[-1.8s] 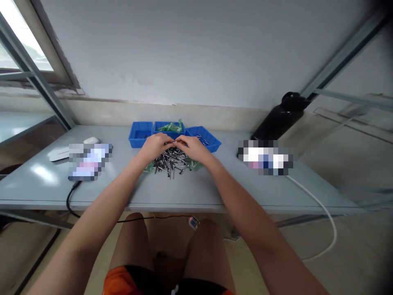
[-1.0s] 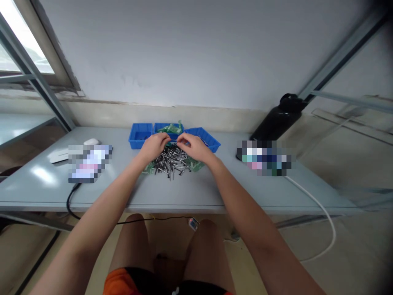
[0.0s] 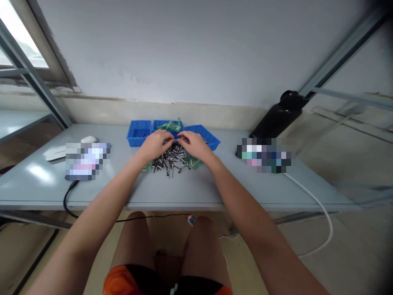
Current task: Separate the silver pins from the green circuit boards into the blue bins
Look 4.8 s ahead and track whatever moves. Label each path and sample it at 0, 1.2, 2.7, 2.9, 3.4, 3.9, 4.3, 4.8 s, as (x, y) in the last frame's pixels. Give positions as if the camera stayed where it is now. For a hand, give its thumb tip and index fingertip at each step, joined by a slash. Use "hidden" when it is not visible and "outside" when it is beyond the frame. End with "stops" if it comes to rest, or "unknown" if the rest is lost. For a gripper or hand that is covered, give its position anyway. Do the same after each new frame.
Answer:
left hand: (172, 141)/(174, 142) (170, 137)/(172, 138) (168, 136)/(169, 137) (168, 138)/(169, 140) (170, 145)/(172, 146) (170, 143)/(172, 143) (171, 134)/(172, 133) (173, 136)/(174, 135)

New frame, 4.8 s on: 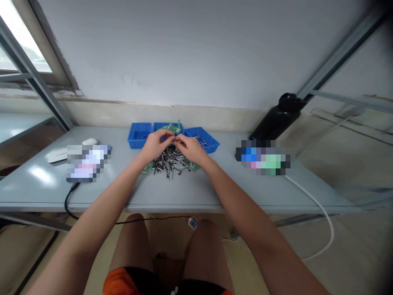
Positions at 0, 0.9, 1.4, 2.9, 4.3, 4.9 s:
right hand: (174, 142)/(173, 145) (181, 135)/(179, 136) (176, 141)/(175, 144) (176, 143)/(175, 145) (176, 140)/(175, 142) (178, 138)/(177, 140)

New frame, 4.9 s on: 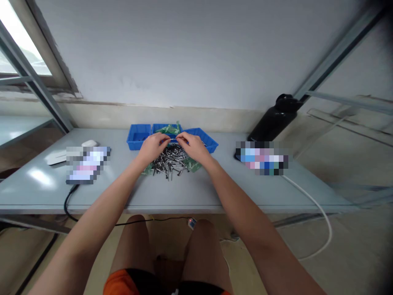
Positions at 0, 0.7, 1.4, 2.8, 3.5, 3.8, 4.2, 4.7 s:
left hand: (169, 140)/(171, 141) (169, 138)/(170, 139) (167, 138)/(169, 138) (167, 138)/(170, 138) (167, 139)/(170, 139) (167, 139)/(169, 139) (164, 137)/(165, 137) (159, 135)/(162, 135)

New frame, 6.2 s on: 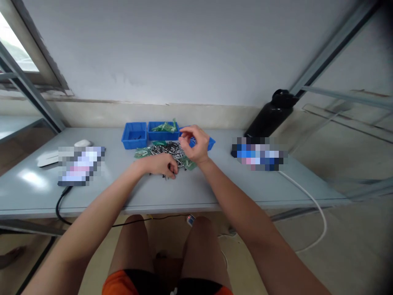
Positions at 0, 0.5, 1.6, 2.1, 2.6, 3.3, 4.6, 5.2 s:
silver pin: (181, 134) (177, 131) (170, 141) stops
left hand: (174, 178)/(176, 178) (172, 173)/(175, 175) (165, 152)/(167, 152) (164, 145)/(166, 144) (164, 141)/(166, 141) (167, 140)/(168, 140) stops
right hand: (180, 137)/(179, 133) (178, 134)/(175, 132) (172, 141)/(170, 142) stops

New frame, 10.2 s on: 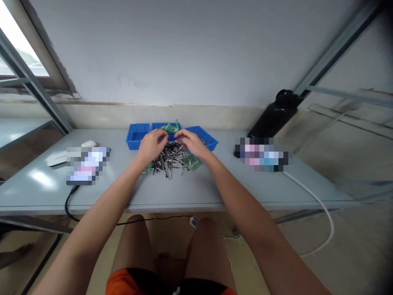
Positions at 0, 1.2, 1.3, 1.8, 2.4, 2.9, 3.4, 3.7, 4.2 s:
silver pin: hidden hidden hidden hidden (171, 146) (171, 140) (172, 136) (174, 140) (172, 141)
left hand: (167, 137)/(168, 139) (167, 152)/(170, 153) (167, 152)/(170, 154) (168, 153)/(169, 154) (167, 147)/(168, 149) (167, 140)/(167, 141) (168, 136)/(169, 136) (172, 140)/(174, 139) (170, 143)/(172, 142)
right hand: (182, 141)/(176, 138) (176, 153)/(174, 154) (176, 153)/(175, 154) (176, 151)/(173, 152) (175, 149)/(172, 149) (176, 140)/(174, 143) (176, 137)/(175, 142) (171, 144)/(170, 149) (173, 141)/(172, 144)

